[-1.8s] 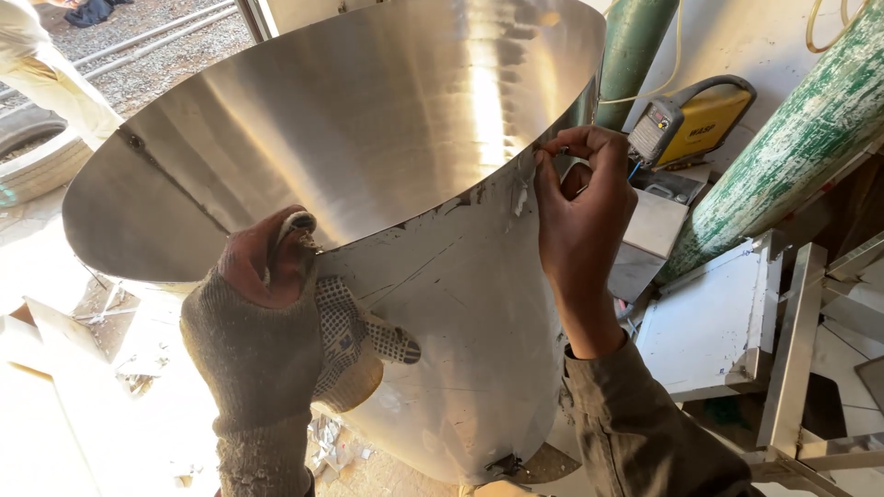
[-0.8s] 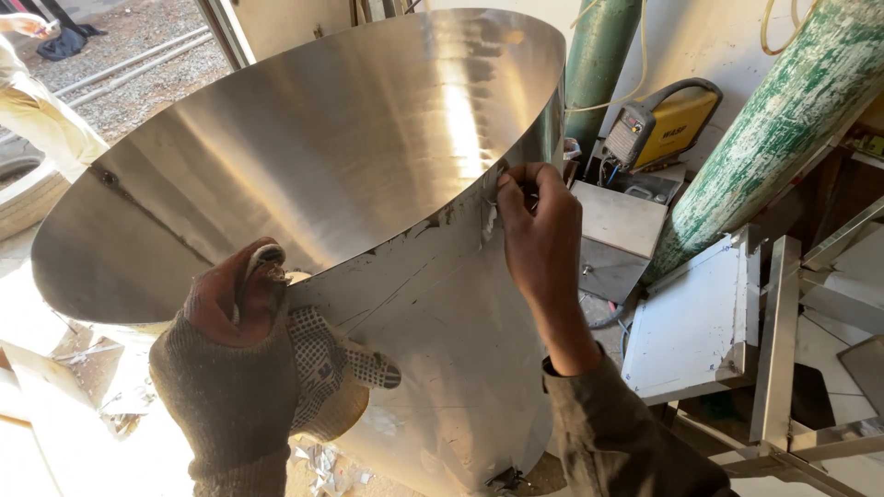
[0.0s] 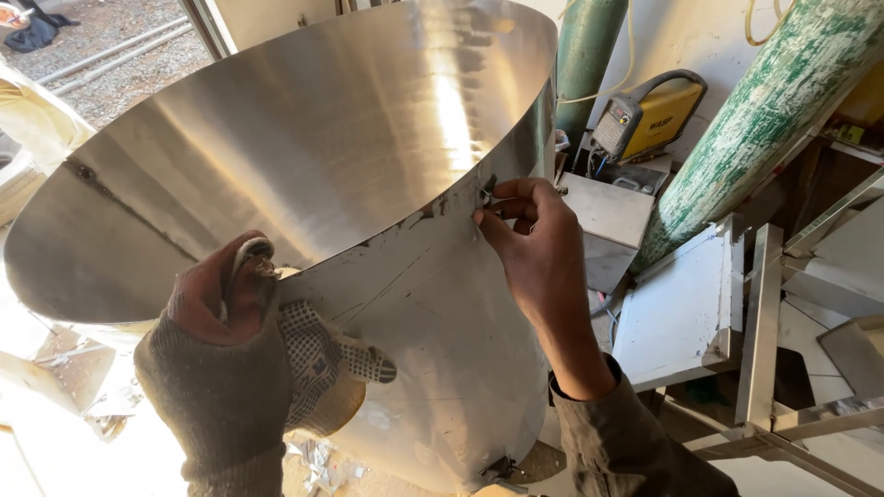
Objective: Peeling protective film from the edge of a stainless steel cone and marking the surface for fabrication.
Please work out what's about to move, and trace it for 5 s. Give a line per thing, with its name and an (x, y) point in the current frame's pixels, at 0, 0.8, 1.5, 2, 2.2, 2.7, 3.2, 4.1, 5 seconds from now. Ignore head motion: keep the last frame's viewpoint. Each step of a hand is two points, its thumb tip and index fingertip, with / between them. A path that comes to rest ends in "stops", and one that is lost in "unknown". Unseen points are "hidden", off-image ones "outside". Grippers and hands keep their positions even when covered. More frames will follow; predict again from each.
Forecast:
stainless steel cone: (345, 246) (352, 245) (360, 242) (359, 251) (350, 250) (330, 247) (311, 256) (297, 269) (299, 270)
dotted work glove: (323, 367) (329, 369) (334, 362) (333, 367) (329, 369) (317, 375) (310, 382) (307, 385) (308, 390)
protective film strip: (481, 204) (491, 186) (500, 176) (486, 187) (483, 188) (481, 190) (472, 192) (468, 197) (467, 203)
left hand: (250, 265)/(247, 245) (253, 264)/(251, 244) (253, 262)/(251, 240) (254, 265)/(249, 243) (250, 271)/(251, 244) (243, 268)/(243, 246) (251, 289)/(241, 248) (237, 280)/(237, 251) (236, 275)/(236, 252)
right hand: (479, 216)/(494, 198) (503, 186)/(509, 160) (520, 162)/(524, 186) (496, 166)/(494, 160) (493, 165)/(490, 162) (492, 174)/(489, 175) (481, 181)/(478, 188) (477, 183)/(489, 178) (478, 193)/(483, 190)

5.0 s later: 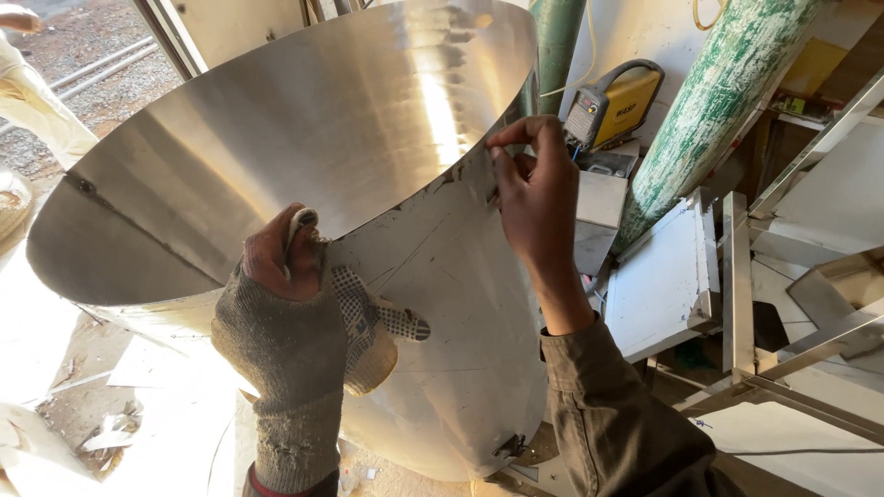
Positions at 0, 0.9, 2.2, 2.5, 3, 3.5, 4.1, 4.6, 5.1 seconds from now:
protective film strip: (489, 155) (480, 148) (496, 178) (489, 153) (491, 167) (485, 172) (468, 171) (484, 195) (482, 185)
left hand: (297, 229)/(291, 212) (296, 231)/(293, 210) (295, 235)/(309, 222) (296, 234)/(302, 216) (292, 235)/(308, 225) (296, 235)/(299, 212) stops
right hand: (498, 146)/(503, 140) (481, 149)/(498, 139) (504, 164)/(500, 168) (487, 159)/(501, 144) (500, 166)/(511, 140) (488, 174)/(503, 158) (478, 169)/(477, 169) (507, 194)/(504, 203) (495, 171)/(499, 159)

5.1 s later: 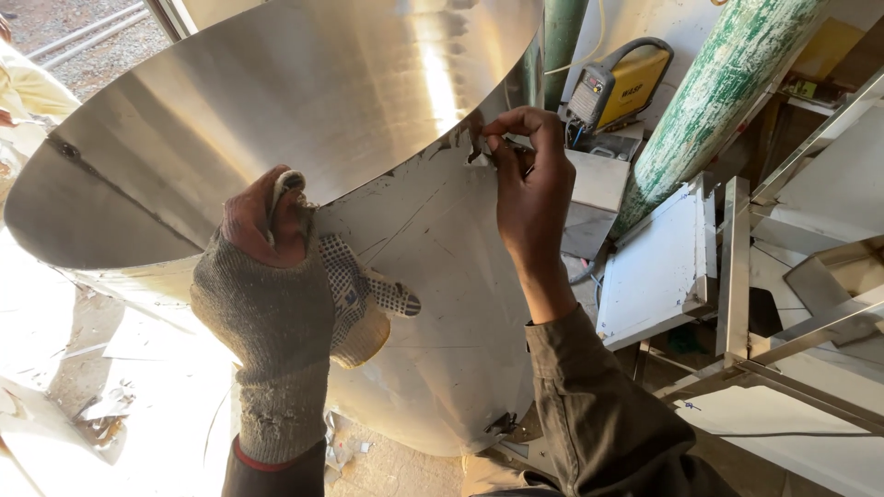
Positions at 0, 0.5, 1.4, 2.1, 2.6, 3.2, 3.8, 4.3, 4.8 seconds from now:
stainless steel cone: (343, 193) (340, 194) (335, 199) (325, 203) (322, 202) (301, 214) (299, 164) (313, 156) (315, 162)
dotted work glove: (358, 300) (354, 298) (355, 307) (349, 309) (350, 315) (330, 326) (268, 301) (275, 330) (291, 339)
protective film strip: (482, 153) (482, 160) (471, 177) (438, 178) (429, 186) (420, 193) (421, 171) (417, 163) (410, 169)
left hand: (283, 200)/(286, 177) (284, 200)/(287, 177) (280, 202)/(292, 187) (271, 205)/(283, 242) (272, 198)/(283, 228) (268, 209)/(282, 197) (258, 202)/(264, 198) (286, 229)/(291, 228) (310, 238)/(314, 244)
right hand: (496, 139)/(500, 126) (497, 143)/(503, 132) (474, 189)/(484, 168) (492, 163)/(497, 148) (473, 150)/(493, 153) (457, 159)/(453, 158) (451, 131)/(461, 108) (445, 120)/(463, 99) (442, 126)/(452, 103)

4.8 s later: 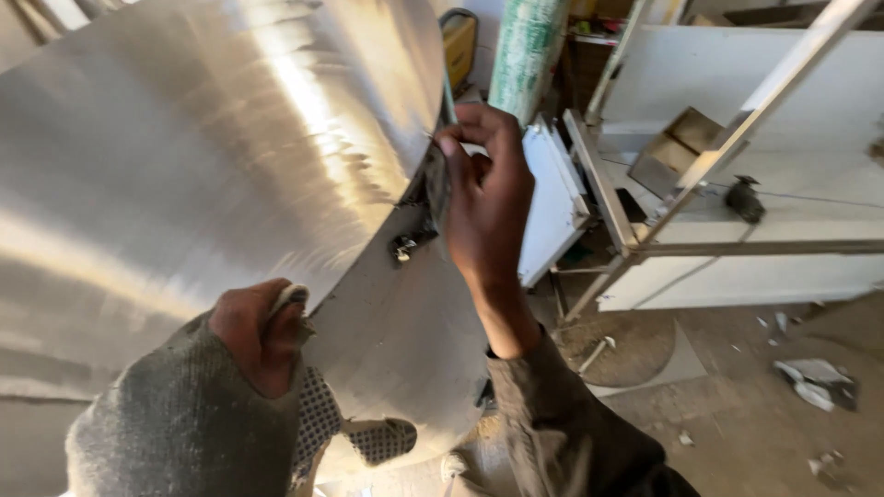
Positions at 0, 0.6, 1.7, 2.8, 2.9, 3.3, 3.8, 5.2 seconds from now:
dotted work glove: (331, 428) (346, 414) (348, 410) (341, 408) stops
protective film strip: (432, 193) (425, 198) (424, 215) (421, 214) (430, 209) (420, 219) (419, 217) (421, 245)
left hand: (297, 313)/(299, 317) (313, 299)/(300, 304) (315, 293)/(304, 287) (301, 293)/(290, 301) (302, 297)/(289, 305) (297, 293)/(288, 302) (309, 295)/(297, 307) (301, 300)/(293, 283)
right hand: (454, 140)/(460, 114) (446, 144)/(453, 134) (442, 182)/(453, 156) (448, 185)/(455, 170) (450, 184)/(461, 168) (448, 184)/(461, 170) (440, 178)/(457, 158) (427, 210)/(438, 183)

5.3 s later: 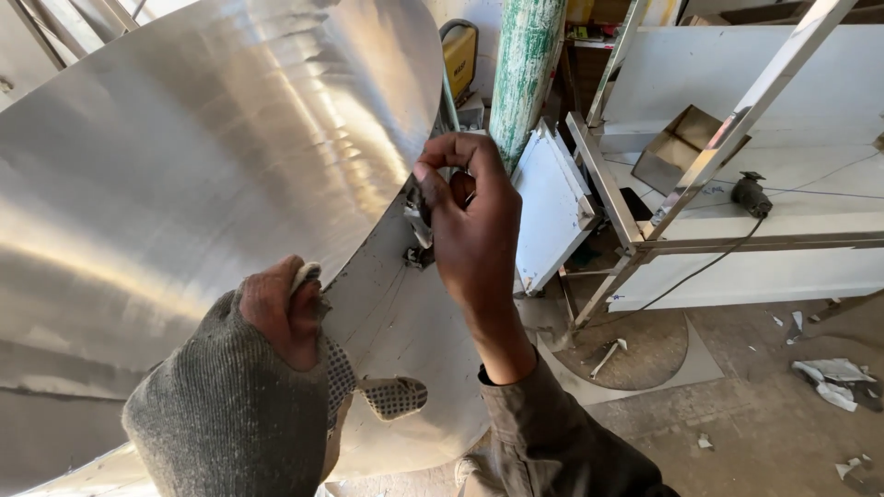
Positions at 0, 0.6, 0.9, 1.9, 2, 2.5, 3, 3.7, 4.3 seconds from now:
stainless steel cone: (269, 221) (272, 224) (272, 225) (277, 224) (284, 226) (269, 227) (272, 224) (259, 232) (248, 228)
dotted work glove: (352, 392) (352, 392) (356, 389) (353, 387) (353, 386) (352, 386) (351, 385) (351, 390) (318, 403)
protective film strip: (418, 213) (407, 221) (407, 226) (422, 242) (412, 251) (393, 262) (392, 267) (385, 317) (373, 308)
left hand: (317, 285)/(308, 268) (316, 280)/(307, 274) (314, 278)/(303, 283) (313, 272)/(299, 304) (312, 271)/(298, 305) (312, 267)/(298, 289) (319, 277)/(311, 268) (318, 274)/(318, 270) (280, 269)/(282, 302)
right hand: (429, 168)/(434, 152) (415, 190)/(420, 177) (428, 215)/(423, 209) (447, 209)/(448, 194) (415, 217)/(419, 193) (471, 226)/(458, 232) (466, 305)/(444, 321) (383, 313)/(386, 321) (358, 277)/(368, 263)

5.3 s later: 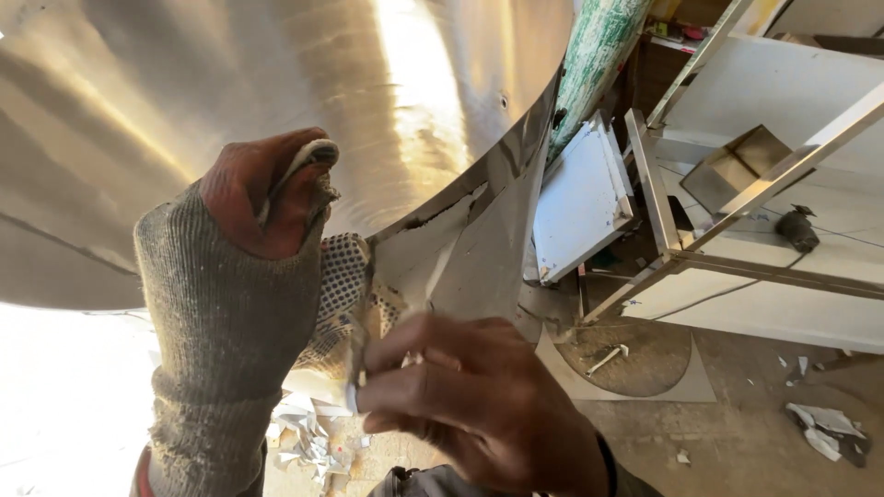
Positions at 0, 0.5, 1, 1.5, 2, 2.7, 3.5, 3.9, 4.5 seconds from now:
stainless steel cone: (359, 166) (282, 249) (219, 317) (263, 287) (302, 283) (335, 298) (311, 306) (274, 296) (161, 314)
dotted work glove: (343, 306) (227, 421) (210, 431) (219, 443) (250, 433) (260, 436) (252, 444) (120, 426) outside
protective film strip: (362, 331) (469, 237) (448, 253) (464, 253) (468, 255) (427, 310) (368, 384) outside outside
left hand: (312, 158)/(309, 141) (196, 271)/(196, 256) (166, 295)/(172, 282) (178, 299)/(188, 284) (185, 293)/(186, 273) (194, 294)/(205, 291) (184, 310)/(186, 286) (18, 314)/(30, 286) outside
right hand: (385, 415)/(383, 413) (476, 228)/(485, 214) (455, 221)/(468, 213) (476, 239)/(483, 233) (486, 253)/(482, 248) (469, 352)/(465, 353) (387, 396)/(380, 387) outside outside

